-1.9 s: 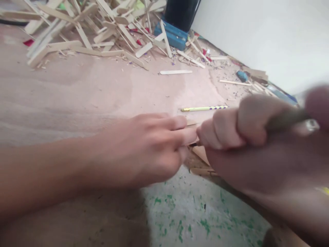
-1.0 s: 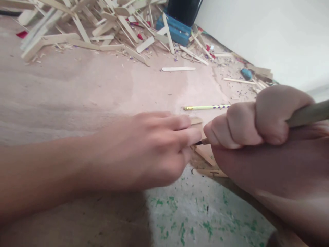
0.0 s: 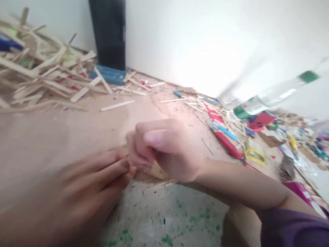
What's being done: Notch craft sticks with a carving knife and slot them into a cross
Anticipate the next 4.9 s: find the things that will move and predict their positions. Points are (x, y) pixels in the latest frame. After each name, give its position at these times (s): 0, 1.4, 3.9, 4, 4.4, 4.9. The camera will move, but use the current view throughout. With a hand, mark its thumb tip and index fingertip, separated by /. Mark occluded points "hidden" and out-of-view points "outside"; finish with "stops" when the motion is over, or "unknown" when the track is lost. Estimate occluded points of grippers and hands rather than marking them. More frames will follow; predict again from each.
carving knife with olive handle: (141, 148) (174, 162) (167, 160) stops
left hand: (113, 186)/(137, 179) (126, 180)/(140, 179) (132, 174)/(126, 187) (131, 174)/(125, 189) (132, 173)/(127, 187) (131, 174)/(130, 181)
right hand: (143, 134)/(169, 157) (166, 166)/(163, 173) (161, 165)/(148, 165) unknown

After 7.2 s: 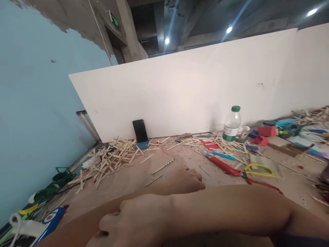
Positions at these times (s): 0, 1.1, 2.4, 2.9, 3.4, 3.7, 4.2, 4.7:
carving knife with olive handle: hidden hidden (175, 183) (175, 183) (177, 179) (176, 176) (175, 177) (173, 176)
right hand: outside outside/(136, 245) (167, 183)/(167, 181) (168, 183)/(169, 182) (168, 180)/(167, 181) (168, 179)/(164, 179) (166, 185)/(162, 184) (166, 183)/(160, 178)

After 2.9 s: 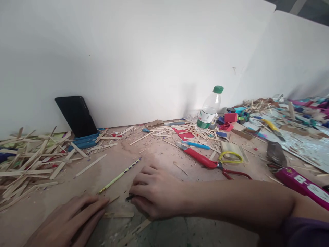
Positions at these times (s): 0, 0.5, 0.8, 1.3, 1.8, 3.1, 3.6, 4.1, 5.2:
carving knife with olive handle: (143, 196) (146, 192) (143, 189) (142, 192) (138, 195) (144, 189) (140, 189) (138, 195) (136, 198)
notched wooden craft stick: (116, 215) (116, 215) (116, 215) (117, 205) (118, 218) (121, 212) (125, 206) (124, 210) (125, 210)
right hand: (130, 203)/(133, 197) (130, 199)/(130, 198) (129, 198)/(124, 198) (126, 212)/(118, 212) (126, 209)/(112, 205) (137, 192)/(139, 191) (139, 189)/(146, 190) (137, 199)/(127, 202) (133, 203)/(123, 212)

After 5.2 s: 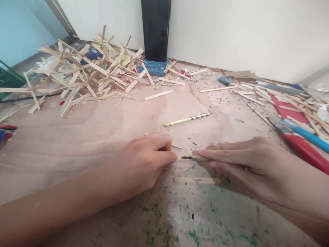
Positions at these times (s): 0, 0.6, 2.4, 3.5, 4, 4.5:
left hand: (169, 156)/(170, 170) (168, 155)/(169, 169) (168, 169)/(163, 175) (166, 171)/(165, 175) stops
right hand: (210, 163)/(191, 162) (202, 161)/(208, 169) unknown

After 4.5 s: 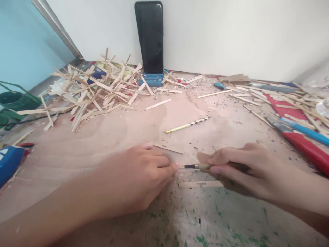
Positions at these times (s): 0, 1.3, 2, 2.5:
carving knife with olive handle: (216, 167) (218, 166) (219, 158) (220, 152)
left hand: (171, 176)/(170, 182) (172, 176)/(172, 181) (174, 175)/(176, 177) (173, 164)/(177, 168)
right hand: (209, 169)/(217, 180) (208, 165)/(214, 178) (211, 158)/(209, 166) (213, 149)/(211, 159)

